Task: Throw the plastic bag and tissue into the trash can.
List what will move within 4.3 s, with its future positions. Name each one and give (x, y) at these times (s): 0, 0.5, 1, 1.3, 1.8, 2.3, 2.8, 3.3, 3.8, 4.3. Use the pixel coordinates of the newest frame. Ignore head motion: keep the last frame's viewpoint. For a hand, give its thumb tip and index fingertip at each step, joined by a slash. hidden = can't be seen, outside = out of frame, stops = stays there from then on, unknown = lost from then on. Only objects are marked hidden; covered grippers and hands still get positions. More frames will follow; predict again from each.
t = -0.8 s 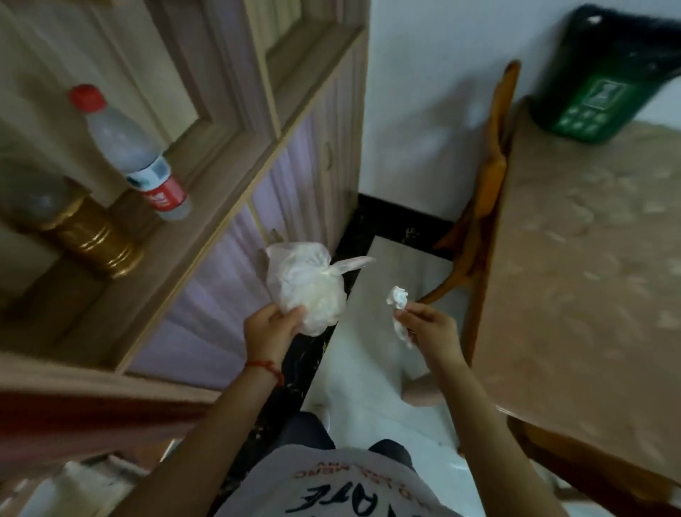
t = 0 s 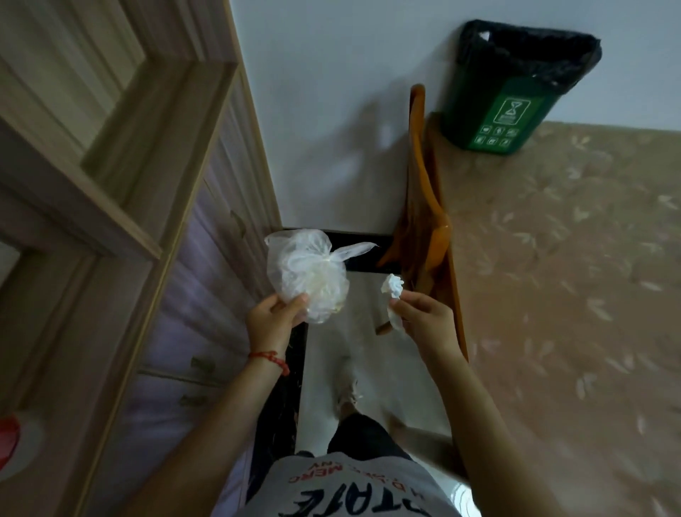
knotted white plastic bag: (309, 275) (320, 138) (339, 55) (363, 32) (416, 16) outside outside outside (517, 5) (517, 5)
crumpled white tissue: (394, 296) (390, 165) (393, 99) (411, 80) (462, 86) (493, 61) (506, 72) (507, 80) (515, 58) (534, 32)
left hand: (305, 294)/(301, 291) (314, 173)/(311, 168) (332, 97)/(329, 94) (355, 74)/(352, 70) (400, 60)/(400, 54) (438, 33)/(440, 28) (506, 6)/(501, 4) (520, 18)/(519, 26) (462, 67)/(468, 52) (457, 69)/(462, 53)
right hand: (390, 300)/(389, 296) (388, 163)/(384, 167) (391, 98)/(390, 101) (408, 80)/(407, 78) (458, 86)/(459, 85) (489, 65)/(487, 56) (500, 76)/(502, 69) (501, 84)/(503, 77) (510, 60)/(509, 57) (533, 26)/(536, 39)

